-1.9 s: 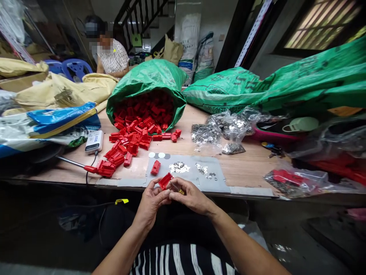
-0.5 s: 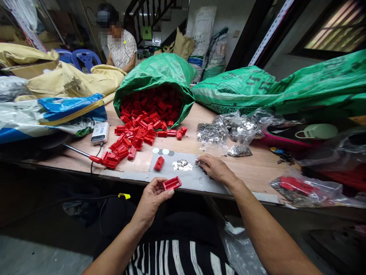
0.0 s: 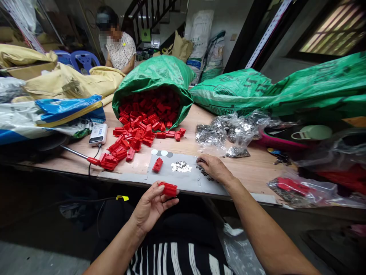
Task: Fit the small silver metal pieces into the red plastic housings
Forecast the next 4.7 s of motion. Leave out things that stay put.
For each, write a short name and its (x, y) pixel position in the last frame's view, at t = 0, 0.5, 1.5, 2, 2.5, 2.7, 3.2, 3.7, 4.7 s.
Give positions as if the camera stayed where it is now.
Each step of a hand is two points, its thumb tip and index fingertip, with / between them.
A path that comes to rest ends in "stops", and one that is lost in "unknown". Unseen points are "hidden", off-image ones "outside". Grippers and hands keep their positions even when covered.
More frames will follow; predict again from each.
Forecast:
red plastic housing: (168, 189) (168, 192) (172, 198) (171, 197) (172, 200) (175, 202) (174, 192) (174, 197) (170, 191)
small yellow-handled screwdriver: hidden hidden hidden (187, 183) (189, 186) (187, 187) (190, 185) (188, 191) (188, 167)
left hand: (164, 186)/(166, 184) (165, 184)/(171, 188) (170, 188)/(173, 192) (168, 186)/(171, 186) (171, 187)/(173, 189) (174, 190)/(176, 192) (180, 200)/(176, 184) (179, 202)/(178, 191) (172, 194)/(171, 185)
right hand: (200, 162)/(197, 163) (187, 172)/(189, 173) (181, 191)/(175, 193) (181, 186)/(179, 188) (177, 192)/(181, 190) (177, 195)/(182, 190) (178, 188)/(185, 187) (179, 196)/(181, 193) (187, 167)/(185, 167)

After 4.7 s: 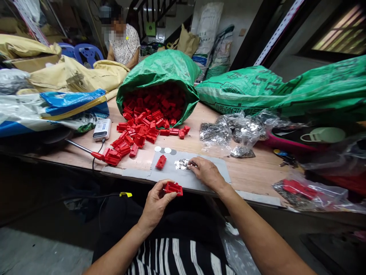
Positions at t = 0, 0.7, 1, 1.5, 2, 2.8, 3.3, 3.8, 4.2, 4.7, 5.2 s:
red plastic housing: (174, 189) (171, 185) (171, 180) (176, 182) (171, 179) stops
small yellow-handled screwdriver: (192, 165) (191, 158) (192, 171) (193, 181) (188, 178) (182, 183) stops
left hand: (176, 192)/(174, 183) (174, 186)/(173, 180) (173, 182)/(171, 169) (178, 186)/(177, 171) (177, 184)/(174, 172) (175, 182)/(177, 170) (174, 183)/(177, 173) stops
right hand: (191, 166)/(189, 165) (186, 161)/(186, 162) (182, 174)/(184, 172) (182, 181)/(185, 181) (186, 179)/(182, 179) (184, 183)/(181, 184) stops

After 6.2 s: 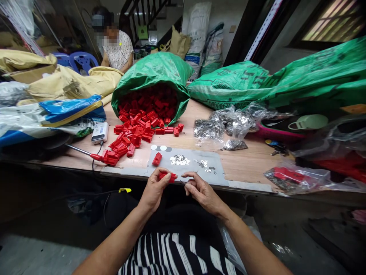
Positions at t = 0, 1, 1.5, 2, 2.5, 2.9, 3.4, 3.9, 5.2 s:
red plastic housing: (168, 176) (173, 185) (173, 185) (175, 189) (199, 200) hidden hidden hidden hidden
red plastic housing: (157, 160) (157, 160) (157, 160) (157, 160) (157, 160) (157, 160) (158, 159) (169, 169) (182, 196)
small yellow-handled screwdriver: (187, 182) hidden hidden hidden (215, 202) (217, 191) (219, 180) (221, 170) (194, 188)
left hand: (171, 175)/(168, 173) (168, 178)/(174, 179) (169, 178)/(174, 180) (170, 180)/(175, 181) (182, 194)/(183, 193) (179, 191)/(179, 188) (166, 164)/(158, 159) (169, 175)/(169, 173) (180, 193)/(182, 179)
right hand: (186, 184)/(181, 176) (181, 189)/(174, 180) (181, 188)/(174, 181) (183, 184)/(176, 185) (203, 201)/(202, 201) (229, 202)/(230, 206) (213, 190)/(211, 192) (215, 168)/(214, 167) (186, 190)/(186, 190)

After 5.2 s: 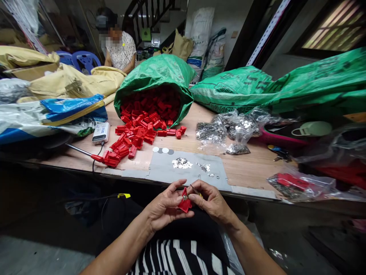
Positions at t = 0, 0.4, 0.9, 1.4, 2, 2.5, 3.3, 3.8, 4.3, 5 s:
red plastic housing: (185, 202) (177, 190) (178, 191) (176, 192) (179, 194) (182, 199) (172, 188) (170, 188) (169, 182) (171, 181)
small yellow-handled screwdriver: (198, 194) (203, 185) (195, 193) (194, 193) (195, 188) (193, 190) (200, 170) (196, 164) (192, 160) (186, 178)
small silver metal piece: (185, 198) (190, 185) (186, 191) hidden hidden hidden hidden hidden hidden hidden
left hand: (183, 198)/(185, 184) (184, 195)/(172, 182) (184, 199)/(178, 181) (182, 198)/(178, 184) (184, 200)/(180, 186) (186, 204)/(186, 189) (176, 189)/(169, 181) (175, 190)/(169, 182) (174, 185)/(168, 175) (174, 183)/(171, 171)
right hand: (189, 196)/(189, 195) (194, 186)/(194, 186) (189, 192)/(186, 193) (187, 192)/(182, 193) (185, 191)/(189, 191) (185, 195)/(189, 192) (191, 169)/(192, 172) (188, 161)/(186, 161) (190, 161)/(188, 160) (177, 181)/(180, 178)

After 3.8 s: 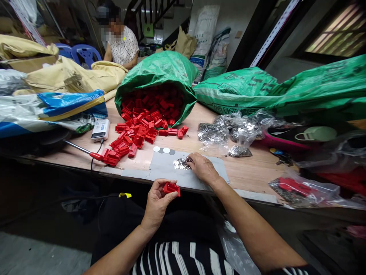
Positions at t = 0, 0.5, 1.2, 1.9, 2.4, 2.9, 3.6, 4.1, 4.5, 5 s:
red plastic housing: (172, 189) (171, 184) (172, 182) (173, 184) (168, 177) stops
small yellow-handled screwdriver: (197, 166) (194, 161) (188, 179) (189, 180) (184, 181) (178, 183) stops
left hand: (176, 192)/(170, 183) (175, 186)/(169, 176) (175, 185)/(172, 172) stops
right hand: (189, 162)/(187, 162) (191, 162)/(190, 160) (179, 183)/(181, 180) (181, 181)/(183, 182) (183, 183)/(179, 180) (181, 182)/(177, 183) stops

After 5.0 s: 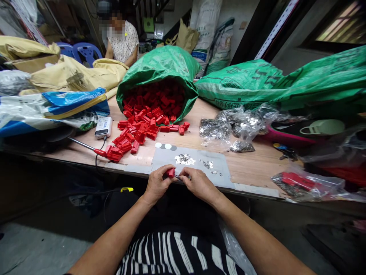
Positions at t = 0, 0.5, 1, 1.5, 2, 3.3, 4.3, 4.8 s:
red plastic housing: (170, 173) (170, 173) (170, 176) (173, 178) (192, 199) hidden hidden hidden
red plastic housing: (135, 147) (135, 147) (135, 147) (135, 147) (135, 147) (135, 147) (143, 147) (168, 164)
small yellow-handled screwdriver: (179, 177) (180, 173) (189, 182) (197, 192) (206, 203) hidden hidden hidden
left hand: (176, 177)/(175, 168) (177, 176)/(173, 168) (166, 168)/(170, 171) (169, 170)/(172, 171) (186, 196)/(185, 194) (153, 168)/(145, 157) (150, 148)/(145, 151) (166, 160)/(164, 168)
right hand: (181, 176)/(179, 178) (184, 175)/(179, 174) (177, 180)/(171, 170) (181, 176)/(173, 173) (196, 204)/(196, 202) unknown

